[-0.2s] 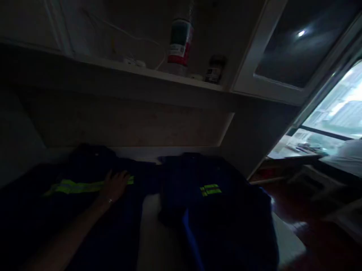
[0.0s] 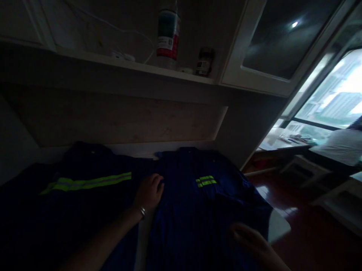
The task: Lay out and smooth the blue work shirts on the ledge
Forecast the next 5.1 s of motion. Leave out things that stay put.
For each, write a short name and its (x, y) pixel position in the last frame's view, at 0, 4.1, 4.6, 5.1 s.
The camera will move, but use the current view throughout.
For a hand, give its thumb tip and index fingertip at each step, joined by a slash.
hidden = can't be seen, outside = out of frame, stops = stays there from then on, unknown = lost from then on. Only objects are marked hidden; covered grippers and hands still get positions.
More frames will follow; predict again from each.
navy long-sleeved work shirt with reflective stripe: (201, 211) (75, 255) outside (53, 269)
right hand: (238, 233)/(230, 229) (155, 247)/(163, 253) (129, 225)/(120, 224) (116, 262)/(113, 270)

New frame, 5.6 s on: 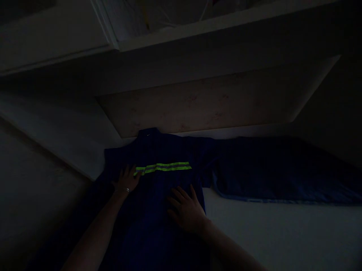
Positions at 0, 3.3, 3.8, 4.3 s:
navy work shirt with chest logo and stripe: (277, 169) (274, 205) (278, 256) (136, 217)
left hand: (139, 173)/(134, 167) (280, 234)/(264, 216) outside (11, 170)/(23, 157)

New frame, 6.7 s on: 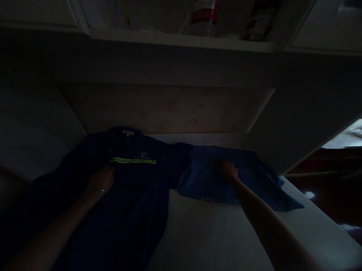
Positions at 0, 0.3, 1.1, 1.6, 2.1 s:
lighter blue short-sleeved work shirt: (235, 177) (235, 177) (239, 179) (242, 182) (242, 189)
left hand: (112, 174)/(116, 172) (173, 173)/(174, 171) (193, 171)/(193, 174) (242, 239)/(242, 238) (216, 203)/(204, 187)
right hand: (218, 162)/(219, 162) (219, 157)/(219, 159) (232, 169)/(229, 169) (220, 161)/(222, 160) (276, 191)/(265, 197)

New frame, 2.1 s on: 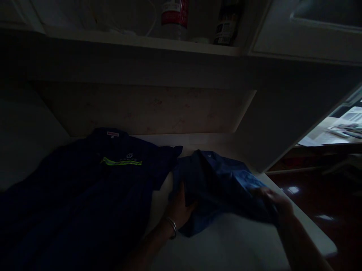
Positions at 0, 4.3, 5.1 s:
lighter blue short-sleeved work shirt: (218, 188) (72, 217) (79, 215)
right hand: (249, 188)/(241, 195) (151, 196)/(149, 200) (176, 146)/(176, 143)

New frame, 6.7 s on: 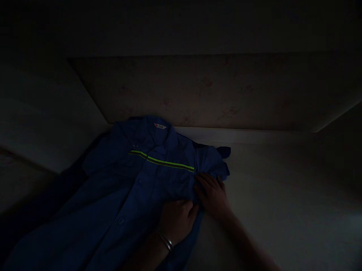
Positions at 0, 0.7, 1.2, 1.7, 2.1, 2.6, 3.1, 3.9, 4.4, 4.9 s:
lighter blue short-sleeved work shirt: (124, 207) (124, 207) (124, 207) (124, 207) (124, 207) (124, 207) (124, 207) (125, 220) (156, 253) (264, 270)
right hand: (196, 186)/(195, 177) (197, 186)/(195, 177) (197, 186)/(195, 177) (197, 186)/(195, 177) (197, 186)/(195, 177) (197, 186)/(195, 176) (202, 182)/(202, 173) (226, 170)/(224, 171) (276, 172)/(266, 167) (358, 177)/outside

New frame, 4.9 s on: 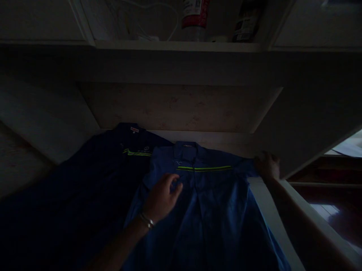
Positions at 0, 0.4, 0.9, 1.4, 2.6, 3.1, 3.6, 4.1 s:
lighter blue short-sleeved work shirt: (198, 211) (192, 211) (187, 210) (191, 199) (188, 202) (192, 200) (195, 201) (197, 202)
left hand: (181, 184)/(180, 178) (146, 172)/(151, 168) (128, 160)/(122, 160) (130, 155)/(132, 156) (132, 153)/(129, 153) (174, 166)/(172, 159) (172, 170)/(172, 164) (172, 171)/(172, 164)
right hand: (255, 155)/(261, 151) (212, 181)/(211, 173) (212, 180)/(211, 173) (220, 147)/(219, 145) (217, 189)/(217, 178) (237, 181)/(236, 178) unknown

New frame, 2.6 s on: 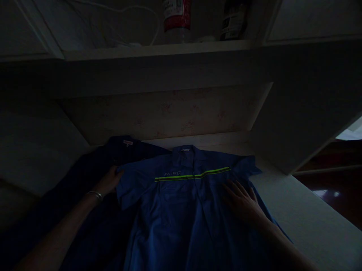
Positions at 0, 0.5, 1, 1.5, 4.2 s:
lighter blue short-sleeved work shirt: (195, 215) (199, 212) (203, 214) (207, 216) (205, 230)
left hand: (126, 170)/(124, 171) (174, 179)/(171, 170) (173, 183)/(172, 175) (173, 184)/(172, 176) unknown
right hand: (225, 197)/(222, 184) (244, 186)/(241, 182) unknown

